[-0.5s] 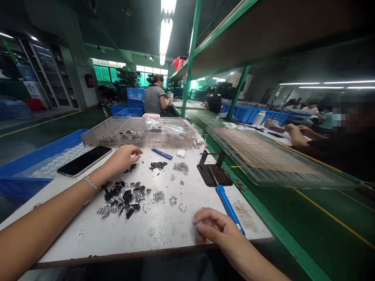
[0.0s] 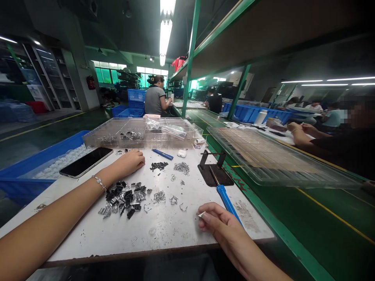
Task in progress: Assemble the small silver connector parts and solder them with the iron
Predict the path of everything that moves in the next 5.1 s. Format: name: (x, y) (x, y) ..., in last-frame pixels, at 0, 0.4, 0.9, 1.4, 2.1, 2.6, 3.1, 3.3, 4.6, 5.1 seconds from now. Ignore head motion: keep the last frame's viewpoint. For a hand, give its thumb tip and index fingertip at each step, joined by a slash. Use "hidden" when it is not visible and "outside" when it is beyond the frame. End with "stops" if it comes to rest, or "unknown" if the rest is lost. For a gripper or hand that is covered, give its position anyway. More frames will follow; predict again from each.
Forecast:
small silver connector shell: (201, 215) (200, 215) (201, 213) (197, 212) (195, 217) (195, 221) (198, 215) (195, 211) (172, 177) (172, 180)
small black plastic insert: hidden hidden (180, 186) (195, 208) (194, 213) (193, 216) hidden hidden (171, 178) (172, 180)
blue-handled soldering iron: (227, 201) (227, 201) (227, 201) (227, 201) (227, 201) (227, 201) (227, 201) (227, 201) (229, 206) (313, 231)
left hand: (146, 163)/(144, 166) (144, 166)/(144, 166) (180, 187)/(177, 190) (194, 209)/(192, 211) (193, 216)/(190, 212) (196, 221)/(193, 216) (197, 215)/(194, 216) (193, 209)/(192, 209) (173, 179)/(171, 181) (171, 181)/(172, 184)
right hand: (204, 212)/(200, 211) (203, 210)/(198, 212) (203, 207)/(200, 212) (201, 208)/(200, 217) (197, 215)/(197, 217) (196, 217)/(195, 219) (201, 209)/(199, 219) (201, 213)/(193, 206) (241, 205)/(222, 196) (277, 215)/(281, 206)

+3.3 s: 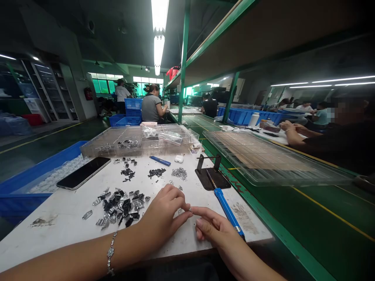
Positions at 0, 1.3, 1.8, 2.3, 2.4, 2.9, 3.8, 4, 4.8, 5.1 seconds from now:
small silver connector shell: (193, 215) (168, 183) (168, 185) (173, 194) (174, 196) (176, 196) (176, 196) (175, 196) (172, 185) (172, 184)
small black plastic insert: hidden (167, 183) (167, 185) (173, 194) (174, 197) (175, 197) (175, 196) (175, 197) (171, 186) (172, 185)
blue-handled soldering iron: (225, 205) (226, 209) (289, 223) outside outside outside outside outside (304, 229) (236, 201)
left hand: (191, 214)/(189, 214) (169, 184)/(167, 186) (166, 187)/(168, 189) (173, 196)/(171, 200) (174, 198)/(172, 200) (175, 198)/(173, 200) (174, 198)/(173, 200) (174, 198)/(172, 201) (170, 185)/(170, 187) (170, 187)/(166, 189)
right hand: (198, 217)/(190, 211) (238, 206)/(219, 199) (265, 212)/(266, 203) (291, 257)/(293, 266) (292, 255)/(291, 264) (287, 256)/(292, 271) (279, 265)/(288, 279) (279, 266)/(286, 277) (267, 200)/(275, 211) (231, 195)/(230, 195)

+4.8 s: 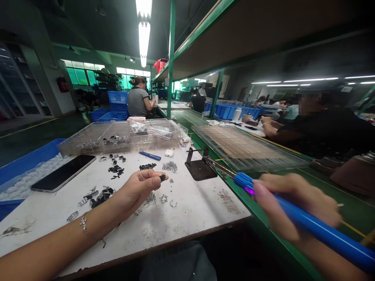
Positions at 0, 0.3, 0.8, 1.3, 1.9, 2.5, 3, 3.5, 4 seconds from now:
small silver connector shell: (163, 177) (163, 177) (172, 204) (183, 221) (185, 204) (187, 200) (188, 196) (182, 207) (182, 207)
blue-handled soldering iron: (275, 203) (222, 187) (213, 193) stops
left hand: (162, 178)/(161, 180) (162, 179)/(158, 182) (174, 209)/(173, 208) (185, 228)/(181, 221) (158, 173)/(161, 174) (146, 176)/(152, 172) (149, 178)/(150, 185) (177, 200)/(182, 202) (175, 200)/(177, 201)
right hand: (248, 183)/(254, 192) (218, 182)/(217, 182) (218, 187)/(206, 186) (182, 237)/(179, 217) (185, 209)/(186, 205) (188, 202)/(190, 201) (191, 195)/(186, 198) (186, 206)/(178, 205) (186, 207)/(179, 205)

